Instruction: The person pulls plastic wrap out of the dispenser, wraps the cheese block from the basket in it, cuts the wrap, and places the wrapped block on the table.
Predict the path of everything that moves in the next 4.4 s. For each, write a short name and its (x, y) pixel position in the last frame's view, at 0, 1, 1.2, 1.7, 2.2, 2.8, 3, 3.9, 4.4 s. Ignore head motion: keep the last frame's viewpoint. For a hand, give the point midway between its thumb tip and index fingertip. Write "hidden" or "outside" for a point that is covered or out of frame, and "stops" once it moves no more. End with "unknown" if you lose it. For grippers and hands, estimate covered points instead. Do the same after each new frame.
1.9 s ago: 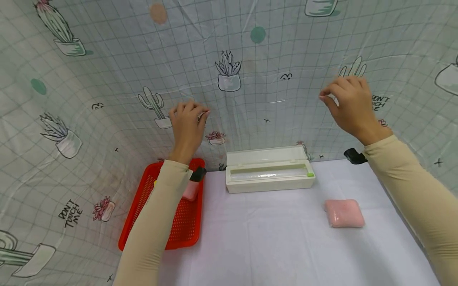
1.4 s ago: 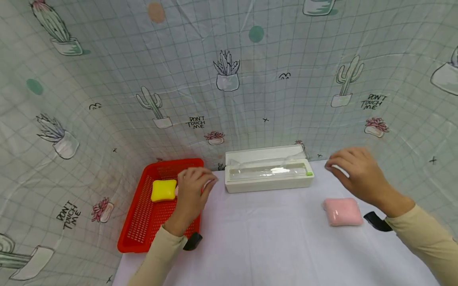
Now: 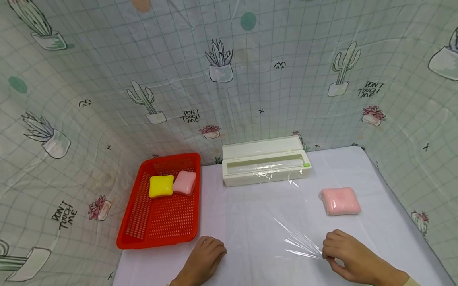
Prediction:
clear plastic wrap sheet: (270, 218) (274, 225) stops
left hand: (228, 250) (239, 282) (240, 283) (243, 285) (238, 267) (209, 211) (199, 198) (192, 181) (190, 184)
right hand: (326, 257) (333, 270) (331, 269) (331, 270) (331, 271) (330, 272) (327, 271) (328, 270) (331, 271)

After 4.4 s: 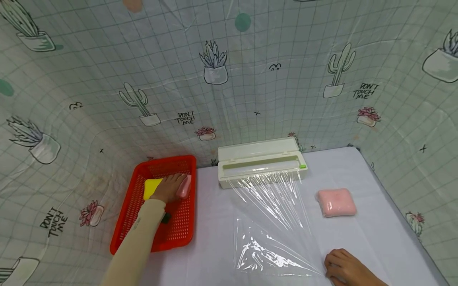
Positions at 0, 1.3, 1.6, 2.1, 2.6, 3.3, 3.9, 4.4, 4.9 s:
pink cheese block: (184, 186) (186, 186) (186, 186) (184, 183) (182, 178) (194, 175) (230, 191) (252, 210) (267, 222)
left hand: (186, 186) (187, 185) (186, 184) (185, 180) (182, 177) (195, 174) (231, 188) (252, 206) (267, 218)

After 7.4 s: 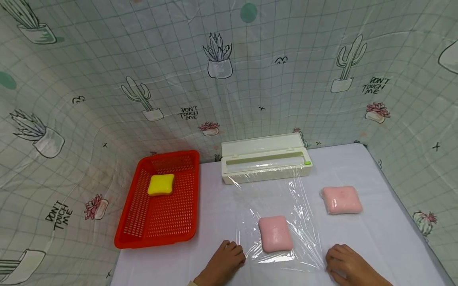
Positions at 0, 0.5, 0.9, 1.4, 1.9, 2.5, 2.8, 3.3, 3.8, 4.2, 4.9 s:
clear plastic wrap sheet: (275, 222) (274, 216) (275, 216) (275, 216) (274, 215) (273, 215) (272, 214) (272, 213) (271, 210) (271, 206) (269, 200)
pink cheese block: (276, 234) (276, 234) (276, 234) (276, 234) (272, 231) (272, 230) (272, 231) (272, 227) (272, 222) (272, 217) (270, 207)
left hand: (245, 259) (241, 244) (240, 237) (240, 234) (268, 245) (269, 242) (269, 242) (267, 235) (266, 226) (266, 218) (263, 202)
right hand: (324, 267) (323, 246) (320, 236) (319, 236) (284, 246) (280, 241) (279, 239) (281, 235) (280, 226) (280, 217) (277, 200)

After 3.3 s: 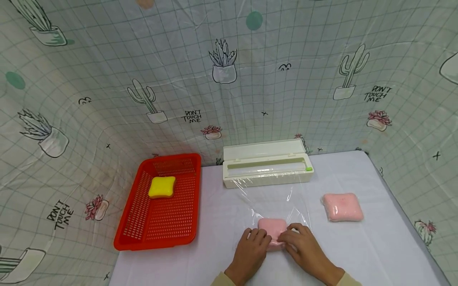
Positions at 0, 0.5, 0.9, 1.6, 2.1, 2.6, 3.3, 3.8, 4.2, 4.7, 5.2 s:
clear plastic wrap sheet: (273, 218) (272, 214) (272, 211) (270, 205) (269, 203) (268, 202) (267, 199) (268, 197) (269, 196) (273, 197) (268, 192)
pink cheese block: (273, 233) (273, 227) (273, 222) (271, 211) (268, 207) (266, 204) (266, 201) (267, 199) (268, 198) (271, 198) (267, 192)
left hand: (267, 240) (267, 231) (267, 223) (264, 207) (263, 205) (263, 204) (262, 200) (261, 199) (262, 199) (268, 195) (277, 191)
right hand: (282, 240) (281, 232) (281, 222) (278, 205) (274, 203) (274, 202) (272, 198) (271, 196) (285, 183) (303, 170) (304, 170)

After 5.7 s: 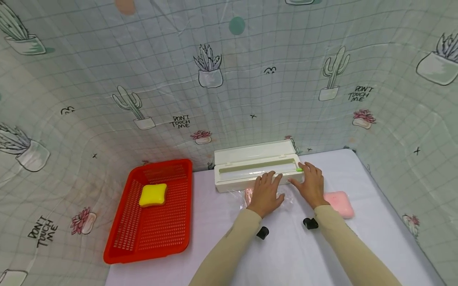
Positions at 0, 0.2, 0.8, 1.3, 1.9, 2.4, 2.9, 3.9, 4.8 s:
green slide cutter: (299, 169) (299, 169) (299, 169) (299, 169) (300, 169) (298, 169) (293, 169) (274, 173) (267, 174)
left hand: (283, 183) (287, 180) (295, 172) (297, 171) (297, 170) (295, 170) (291, 172) (271, 171) (265, 174)

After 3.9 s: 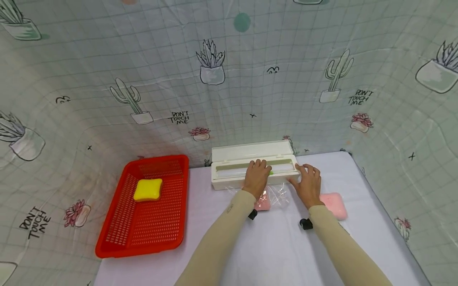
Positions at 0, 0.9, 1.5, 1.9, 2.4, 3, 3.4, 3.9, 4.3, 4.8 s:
green slide cutter: (271, 172) (264, 174) (260, 173) (259, 174) (258, 173) (257, 174) (257, 174) (256, 174) (251, 174) (240, 176)
left hand: (268, 171) (263, 173) (259, 174) (258, 174) (257, 173) (256, 173) (256, 173) (255, 173) (250, 174) (239, 176)

